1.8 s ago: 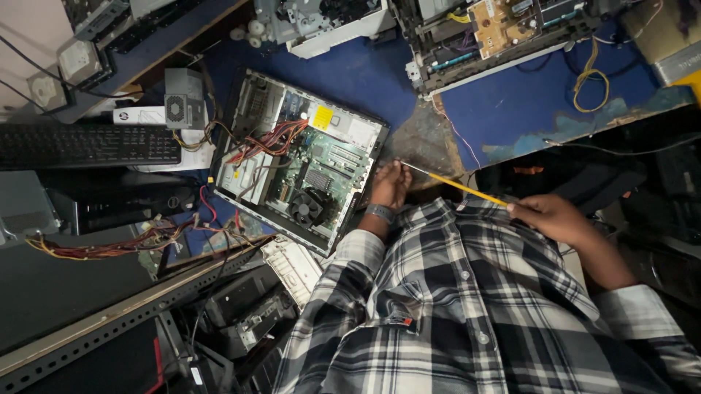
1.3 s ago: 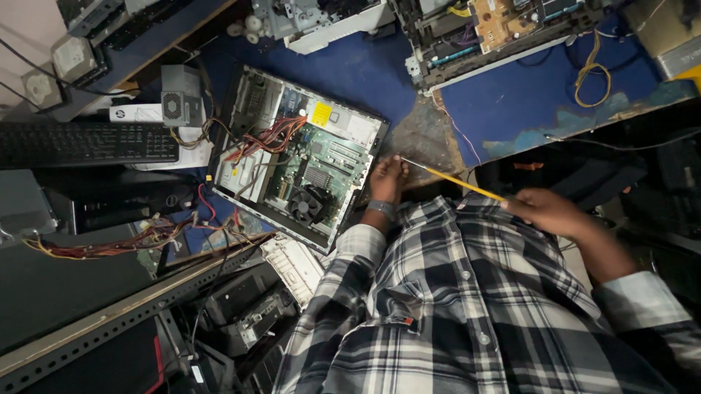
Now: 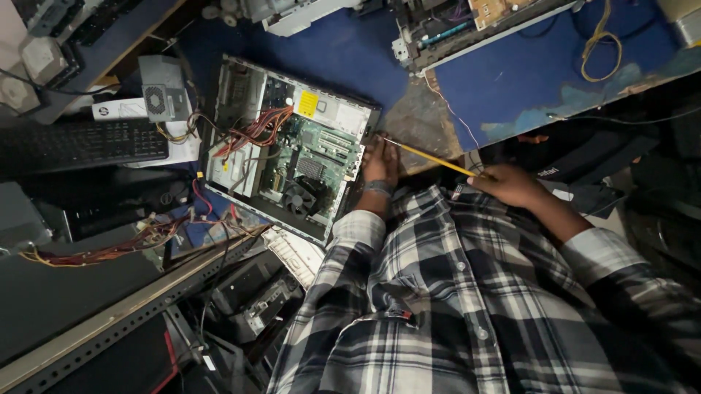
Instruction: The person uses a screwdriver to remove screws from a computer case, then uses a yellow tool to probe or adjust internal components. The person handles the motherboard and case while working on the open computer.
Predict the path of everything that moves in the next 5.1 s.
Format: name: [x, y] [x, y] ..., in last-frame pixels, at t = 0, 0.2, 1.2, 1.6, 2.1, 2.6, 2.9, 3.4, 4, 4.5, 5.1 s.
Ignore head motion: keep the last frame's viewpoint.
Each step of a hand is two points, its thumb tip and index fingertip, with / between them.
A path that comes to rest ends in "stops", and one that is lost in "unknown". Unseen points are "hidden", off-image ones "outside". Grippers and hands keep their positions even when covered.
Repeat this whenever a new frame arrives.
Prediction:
left hand: [377, 129]/[375, 125] [375, 130]/[372, 129] [387, 134]/[390, 118] [393, 126]/[390, 129] [396, 132]/[392, 129] [394, 128]/[391, 133] [401, 133]/[396, 123] [402, 136]/[397, 124] stops
right hand: [466, 180]/[487, 192] [465, 179]/[485, 192] [468, 165]/[471, 192] [468, 163]/[474, 180] [476, 156]/[484, 181] [467, 181]/[484, 174] [470, 155]/[476, 183] [475, 155]/[480, 174] [473, 180]/[482, 184] [472, 169]/[485, 173] [473, 173]/[482, 183]

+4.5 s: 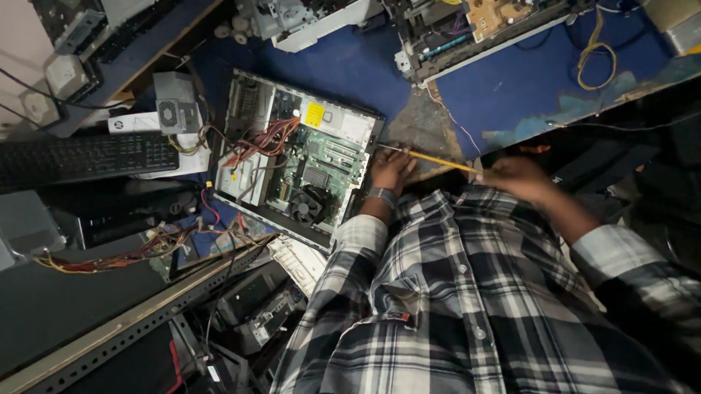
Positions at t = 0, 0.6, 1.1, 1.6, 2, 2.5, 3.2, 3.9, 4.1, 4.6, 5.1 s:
long yellow screwdriver: [447, 163] [446, 168] [445, 169] [446, 170] [447, 169] [449, 168] [449, 161] [543, 175] [543, 179] [502, 164] [477, 169]
left hand: [409, 146]/[399, 137] [409, 146]/[399, 139] [408, 147]/[400, 142] [409, 146]/[402, 142] [410, 144]/[401, 142] [409, 145]/[403, 136] [411, 140]/[403, 137] [442, 107]/[437, 101] [442, 108]/[442, 98] [421, 140]/[415, 133] [401, 143]/[403, 135]
right hand: [475, 177]/[488, 181] [476, 181]/[486, 191] [479, 179]/[482, 195] [478, 180]/[481, 196] [477, 188]/[486, 192] [478, 169]/[488, 194] [483, 174]/[489, 171] [580, 210]/[582, 207] [575, 212]/[574, 211] [543, 188]/[543, 188] [524, 185]/[525, 185]

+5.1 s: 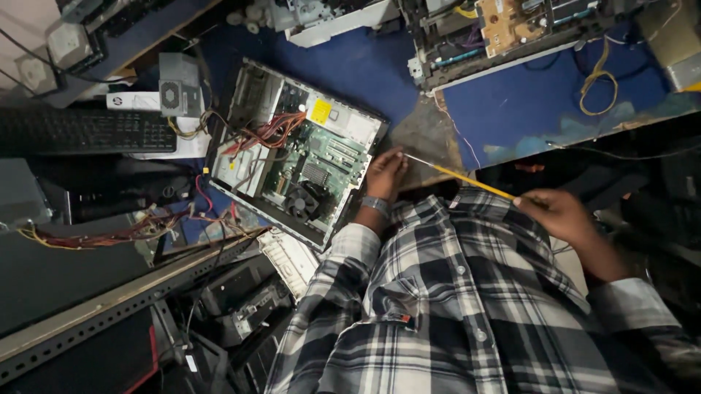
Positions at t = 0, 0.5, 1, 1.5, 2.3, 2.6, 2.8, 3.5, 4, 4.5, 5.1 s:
long yellow screwdriver: [473, 182] [473, 184] [476, 183] [464, 172] [456, 166] [456, 168] [458, 168] [456, 165] stops
left hand: [402, 149]/[404, 142] [404, 152]/[407, 147] [407, 152]/[406, 141] [401, 134]/[400, 128] [389, 130]/[391, 124] [389, 134]/[387, 123] [380, 133]/[389, 119] [396, 137]/[394, 128] [400, 132]/[403, 123] stops
right hand: [518, 202]/[518, 202] [518, 205]/[519, 204] [516, 203]/[518, 212] [495, 190]/[500, 191] [488, 183]/[494, 183] [486, 184]/[492, 182] [488, 183]/[492, 181] [484, 189]/[486, 190] [487, 178]/[498, 184] [483, 188]/[495, 185] [489, 178]/[501, 176]

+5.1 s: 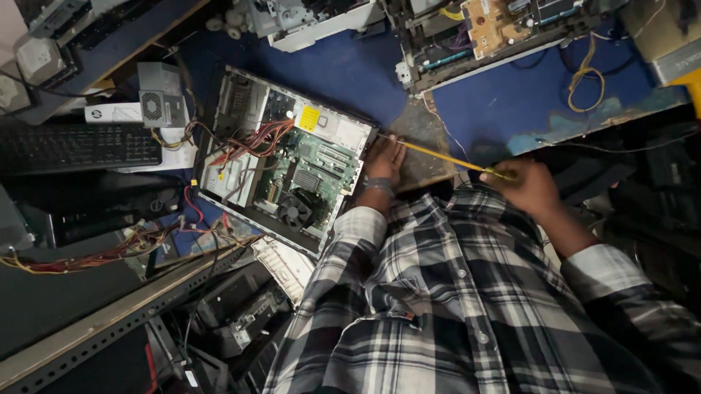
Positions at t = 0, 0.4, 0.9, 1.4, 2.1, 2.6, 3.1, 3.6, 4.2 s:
long yellow screwdriver: [451, 160] [448, 163] [470, 164] [470, 173] [466, 179] [467, 179] [465, 178] [452, 171] [450, 167]
left hand: [394, 130]/[387, 124] [399, 128]/[407, 122] [397, 146]/[387, 133] [394, 142]/[384, 133] [393, 133]/[397, 131] [398, 134]/[402, 130] [397, 133]/[401, 130] [383, 131]/[385, 127] [382, 131]/[380, 122]
right hand: [481, 176]/[493, 173] [474, 173]/[485, 189] [509, 187]/[517, 200] [506, 195]/[513, 206] [507, 200]/[513, 210] [506, 197]/[512, 209] [503, 193]/[505, 209] [482, 184]/[497, 201] [475, 179]/[487, 193]

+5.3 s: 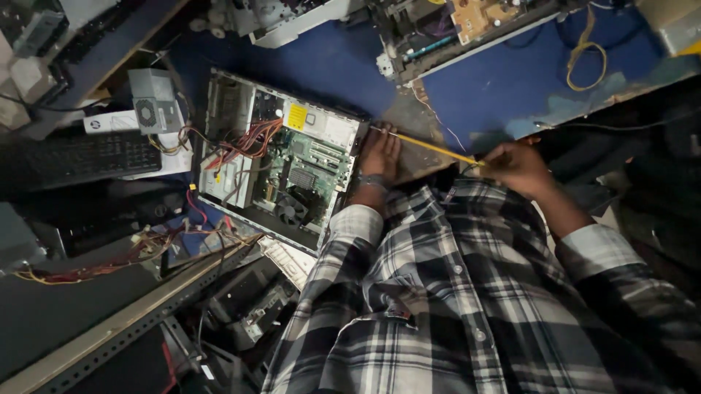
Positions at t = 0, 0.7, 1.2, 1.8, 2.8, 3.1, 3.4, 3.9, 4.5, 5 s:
left hand: [380, 126]/[382, 106] [384, 119]/[384, 117] [389, 121]/[384, 118] [392, 121]/[383, 124] [397, 128]/[389, 126] stops
right hand: [475, 170]/[483, 165] [470, 159]/[478, 158] [471, 159]/[480, 161] [462, 165]/[479, 173] [468, 181]/[479, 175] [465, 180]/[475, 175] [461, 173]/[469, 179] [462, 180]/[472, 180] [464, 184]/[475, 187] [466, 176]/[468, 182]

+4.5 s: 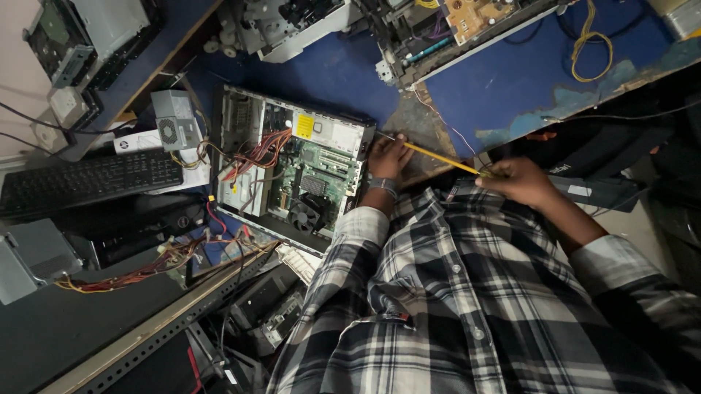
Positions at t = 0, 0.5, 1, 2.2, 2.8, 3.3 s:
long yellow screwdriver: [447, 160] [447, 160] [447, 151] [441, 150] [437, 143] [433, 144]
left hand: [405, 129]/[395, 127] [403, 129]/[395, 127] [396, 122]/[391, 125] [404, 119]/[396, 117] [347, 154]/[343, 98] [343, 160]/[351, 105]
right hand: [475, 183]/[487, 185] [477, 175]/[480, 181] [474, 166]/[482, 158] [458, 148]/[462, 174] [467, 163]/[474, 143] [458, 164]/[464, 160]

